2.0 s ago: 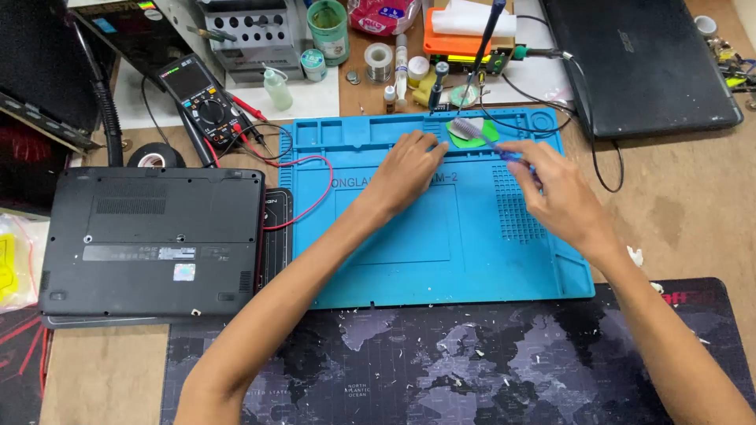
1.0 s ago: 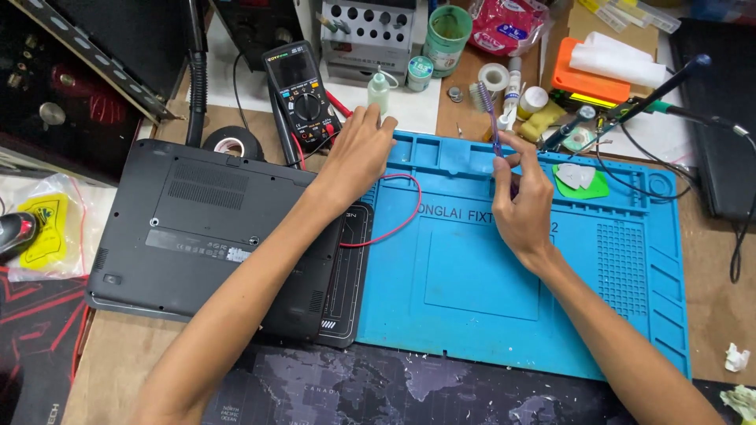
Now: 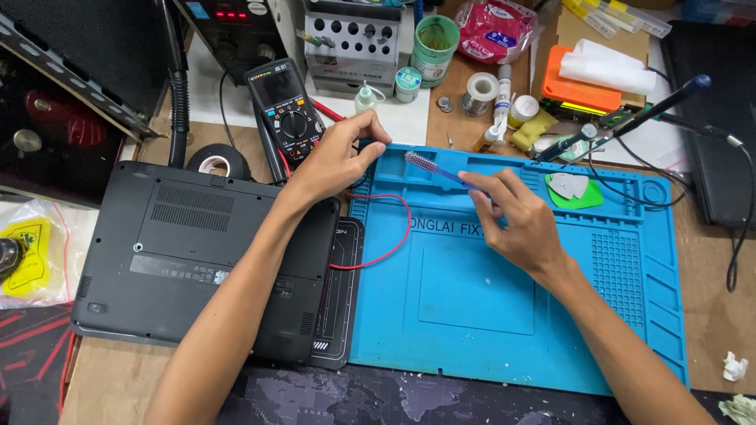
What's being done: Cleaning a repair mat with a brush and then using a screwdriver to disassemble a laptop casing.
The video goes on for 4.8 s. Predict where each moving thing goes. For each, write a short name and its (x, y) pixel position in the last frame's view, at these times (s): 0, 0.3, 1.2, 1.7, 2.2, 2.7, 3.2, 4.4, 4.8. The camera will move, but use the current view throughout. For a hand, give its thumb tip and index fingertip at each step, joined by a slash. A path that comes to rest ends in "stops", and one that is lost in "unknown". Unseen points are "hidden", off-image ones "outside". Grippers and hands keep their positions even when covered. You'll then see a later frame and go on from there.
purple toothbrush: (463, 182) (473, 216) (590, 296) (535, 367) (677, 315) (679, 344) (705, 384) (717, 418) (718, 398)
left hand: (381, 143)/(387, 139) (380, 141)/(388, 136) (402, 249)/(400, 235) (456, 249)/(455, 241) (521, 267)/(524, 261) (576, 281)/(572, 273) (593, 295)/(592, 286) (596, 293)/(590, 291) (591, 300)/(590, 296)
right hand: (475, 193)/(462, 175) (486, 229)/(472, 222) (598, 316)/(588, 292) (545, 374)/(528, 367) (680, 330)/(656, 310) (691, 365)/(663, 341) (733, 405)/(684, 377) outside/(713, 422) outside/(721, 414)

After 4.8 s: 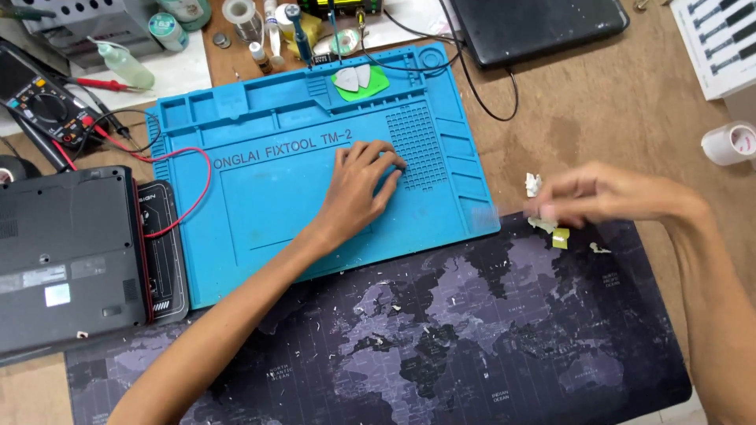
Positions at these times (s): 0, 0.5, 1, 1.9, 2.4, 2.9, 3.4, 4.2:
purple toothbrush: (524, 213) (523, 206) (520, 208) (527, 188) (531, 173) (482, 179) (427, 217) (418, 198)
left hand: (399, 172)/(401, 169) (398, 181)/(403, 167) (398, 185)/(404, 168) (469, 231)/(464, 219) (451, 240)/(465, 231) (443, 273)/(470, 271) (256, 191)/(273, 205) (256, 210)/(272, 220)
right hand: (550, 217)/(534, 225) (538, 206)/(520, 216) (537, 209)/(518, 217) (550, 196)/(524, 191) (544, 184)/(525, 175) (494, 192)/(473, 178) (437, 236)/(411, 210) (426, 210)/(417, 196)

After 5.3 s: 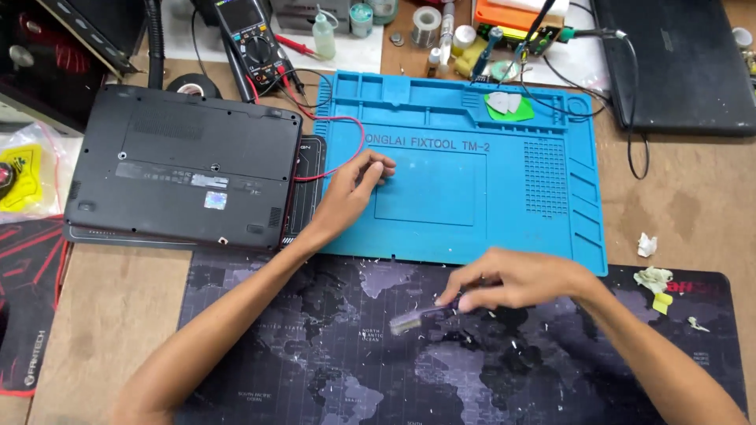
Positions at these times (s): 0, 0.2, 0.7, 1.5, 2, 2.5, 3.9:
purple toothbrush: (446, 309) (483, 188) (489, 216) (491, 286) (425, 261) (401, 200) (403, 297)
left hand: (377, 163)/(394, 167) (364, 151)/(380, 156) (378, 162)/(392, 171) (407, 154)/(421, 165) (349, 145)/(366, 156) (330, 149)/(348, 159) (334, 158)/(353, 167)
right hand: (455, 307)/(441, 304) (481, 204)/(470, 195) (500, 230)/(497, 239) (506, 289)/(492, 294) (431, 272)/(419, 272) (410, 215)/(400, 204) (409, 291)/(399, 297)

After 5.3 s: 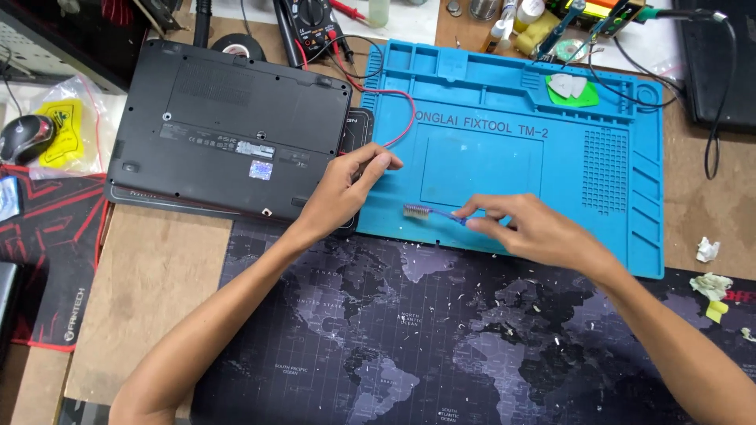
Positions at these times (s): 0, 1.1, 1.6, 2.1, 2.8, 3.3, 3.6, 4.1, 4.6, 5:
purple toothbrush: (458, 218) (487, 183) (526, 203) (455, 235) (476, 199) (465, 205) (463, 201) (493, 193) (534, 172) (485, 265)
left hand: (386, 157)/(402, 167) (375, 302)/(335, 250) (493, 336)/(494, 273) (352, 290)/(328, 247) (426, 291)/(399, 235) (462, 308)/(461, 255) (563, 318)/(561, 283) (442, 312)/(464, 257) outside/(625, 391) (414, 279)/(403, 267)
right hand: (469, 224)/(458, 224) (499, 200)/(485, 183) (540, 222)/(523, 199) (464, 244)/(468, 234) (479, 208)/(486, 205) (476, 220)/(486, 218) (475, 219)/(481, 216) (491, 212)/(496, 222) (542, 194)/(527, 173) (503, 274)/(482, 269)

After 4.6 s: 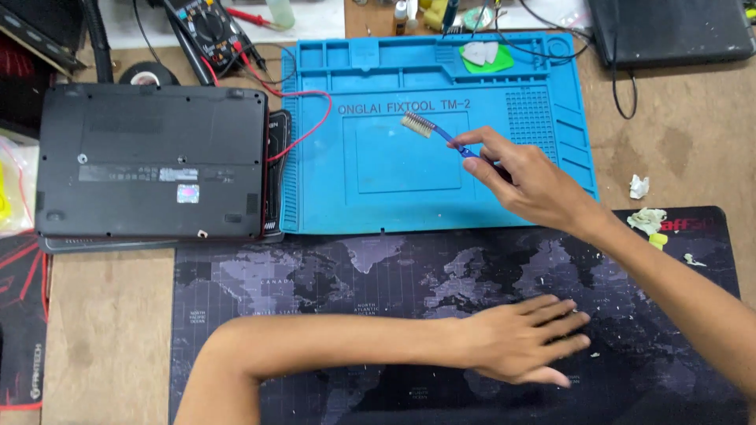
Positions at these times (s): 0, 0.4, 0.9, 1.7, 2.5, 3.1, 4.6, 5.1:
purple toothbrush: (457, 145) (433, 244) (348, 243) (345, 192) (372, 206) (470, 240) (623, 172) (735, 204)
small black mat with white markings: (275, 172) (275, 172) (260, 161) (275, 164) (282, 166) (284, 175) stops
yellow tape scrap: (657, 241) (657, 241) (657, 241) (657, 241) (657, 241) (657, 241) (657, 241) (708, 215)
left hand: (566, 387)/(585, 339) (367, 270)/(355, 260) (259, 224)/(259, 229) (263, 221)/(259, 232) (270, 219)/(264, 235) (344, 229)/(347, 216) (377, 326)/(382, 270) (684, 328)/(713, 280)
right hand: (467, 165)/(452, 147) (449, 249)/(432, 248) (362, 245)/(347, 233) (356, 198)/(339, 201) (393, 211)/(369, 212) (483, 249)/(466, 246) (637, 188)/(625, 154) (739, 224)/(741, 187)

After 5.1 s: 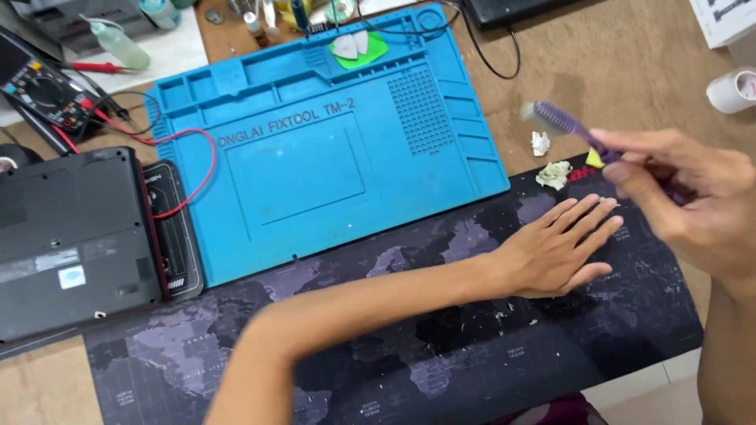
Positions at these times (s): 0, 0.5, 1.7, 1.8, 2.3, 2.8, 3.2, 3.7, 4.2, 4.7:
purple toothbrush: (600, 149) (529, 162) (419, 229) (389, 238) (274, 215) (325, 213) (331, 218) (233, 205) (129, 234) (63, 236)
left hand: (607, 271)/(621, 218) outside/(290, 371) (416, 270)/(423, 230) (405, 267)/(415, 229) (273, 207)/(302, 214) (332, 213)/(360, 222) (337, 220)/(364, 230) (238, 203)/(276, 204) (132, 232)/(181, 228) (60, 232)/(123, 222)
right hand: (609, 168)/(600, 131) (538, 179)/(524, 152) (413, 247)/(417, 230) (391, 255)/(393, 239) outside/(306, 397) (478, 282)/(466, 241) (444, 328)/(430, 279) outside/(257, 423) (308, 328)/(292, 277) outside/(247, 377)

